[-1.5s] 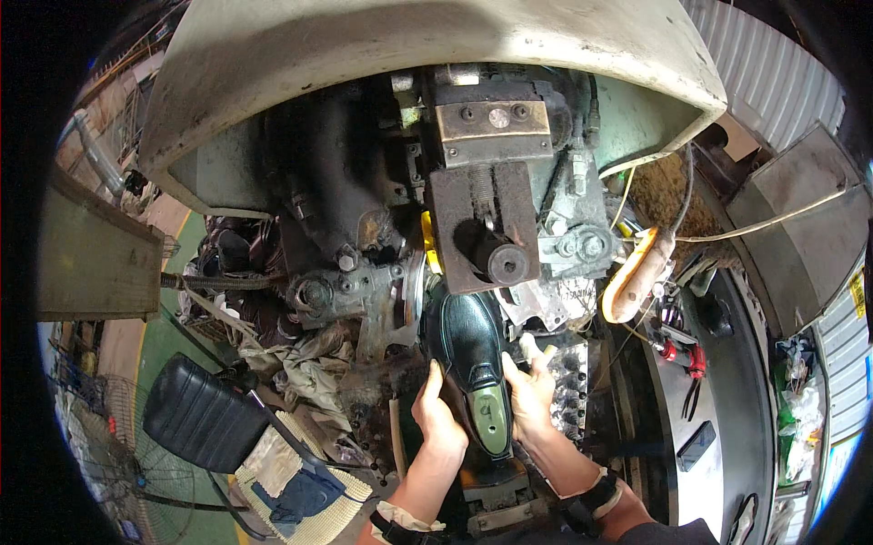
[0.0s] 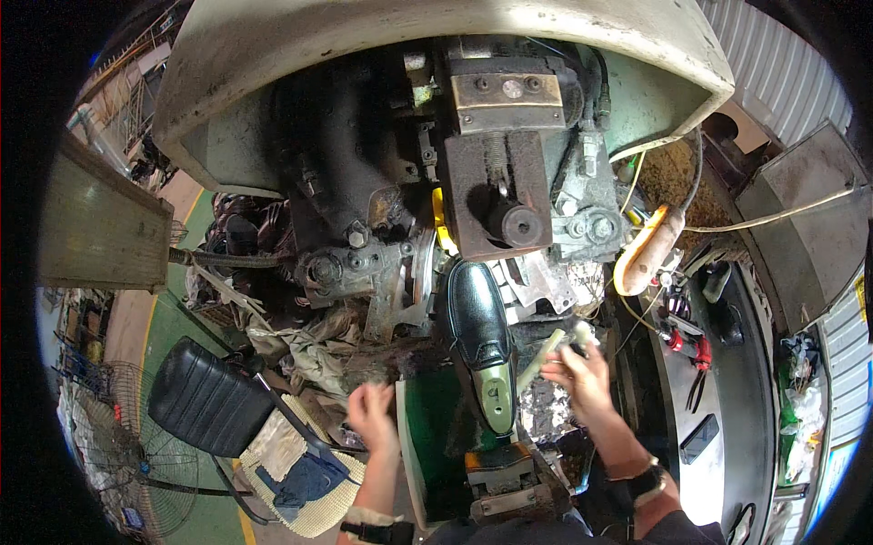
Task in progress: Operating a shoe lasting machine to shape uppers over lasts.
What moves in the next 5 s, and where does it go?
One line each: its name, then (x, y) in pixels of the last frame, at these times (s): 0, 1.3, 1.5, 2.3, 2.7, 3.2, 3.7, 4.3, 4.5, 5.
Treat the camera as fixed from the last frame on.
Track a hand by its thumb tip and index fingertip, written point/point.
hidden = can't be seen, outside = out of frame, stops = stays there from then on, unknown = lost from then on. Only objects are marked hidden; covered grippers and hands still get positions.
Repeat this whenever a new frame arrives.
black leather shoe upper on green last: (482, 341) (468, 336) (463, 332) (461, 338) (460, 340) (468, 338) (475, 336) (490, 360) (485, 361) (489, 411)
left hand: (369, 387)/(369, 384) (513, 379)/(447, 336) (510, 381)/(449, 337) (508, 377)/(450, 338) (503, 375)/(447, 340) (506, 374)/(451, 338) (508, 378)/(453, 337) (472, 382)/(452, 348) (448, 379)/(439, 352) (395, 410)/(414, 384)
right hand: (567, 348)/(574, 335) (552, 391)/(559, 377) (549, 387)/(555, 371) (549, 384)/(554, 361) (549, 385)/(554, 371) (553, 384)/(559, 359) (560, 378)/(568, 361) (521, 363)/(554, 321) (513, 380)/(557, 331) (536, 450)/(533, 390)

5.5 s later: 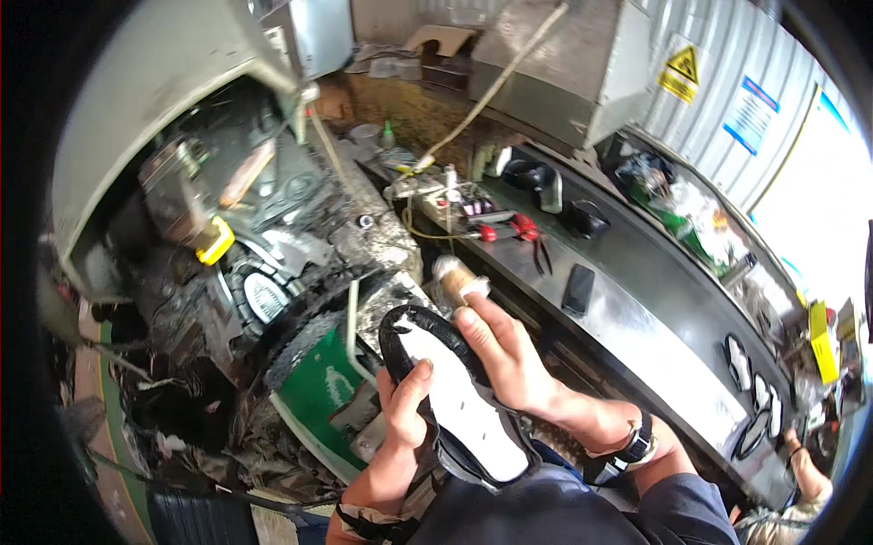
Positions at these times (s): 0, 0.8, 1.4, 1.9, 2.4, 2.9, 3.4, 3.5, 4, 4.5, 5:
black leather shoe upper on green last: (453, 395) (621, 318) (623, 286) (657, 268) (672, 256) (672, 282) (676, 295) (677, 298) (661, 276) (647, 305) (680, 283)
left hand: (420, 360)/(433, 344) (616, 274)/(615, 277) (619, 244)/(608, 253) (653, 244)/(652, 238) (691, 265)/(684, 236) (694, 255)/(692, 252) (695, 279)/(703, 247) (697, 282)/(704, 243) (640, 212)/(647, 204) (624, 258)/(633, 275) (681, 256)/(681, 255)
right hand: (457, 322)/(448, 307) (648, 294)/(640, 282) (641, 275)/(647, 269) (677, 263)/(679, 264) (675, 278)/(695, 250) (656, 305)/(681, 268) (656, 325)/(674, 284) (657, 327)/(674, 285) (702, 310)/(670, 298) (673, 320)/(696, 275) (675, 291)/(696, 270)

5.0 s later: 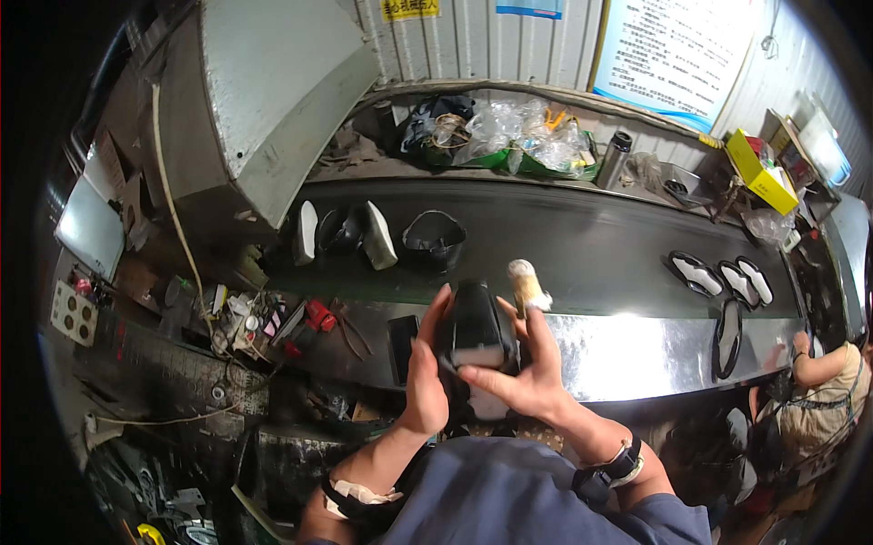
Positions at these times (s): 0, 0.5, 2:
black leather shoe upper on green last: (477, 343) (485, 390) (496, 390)
left hand: (432, 341)/(461, 293) (472, 335)/(476, 320) (477, 341)/(487, 310)
right hand: (467, 377)/(499, 299) (483, 352)/(499, 309) (496, 347)/(506, 306)

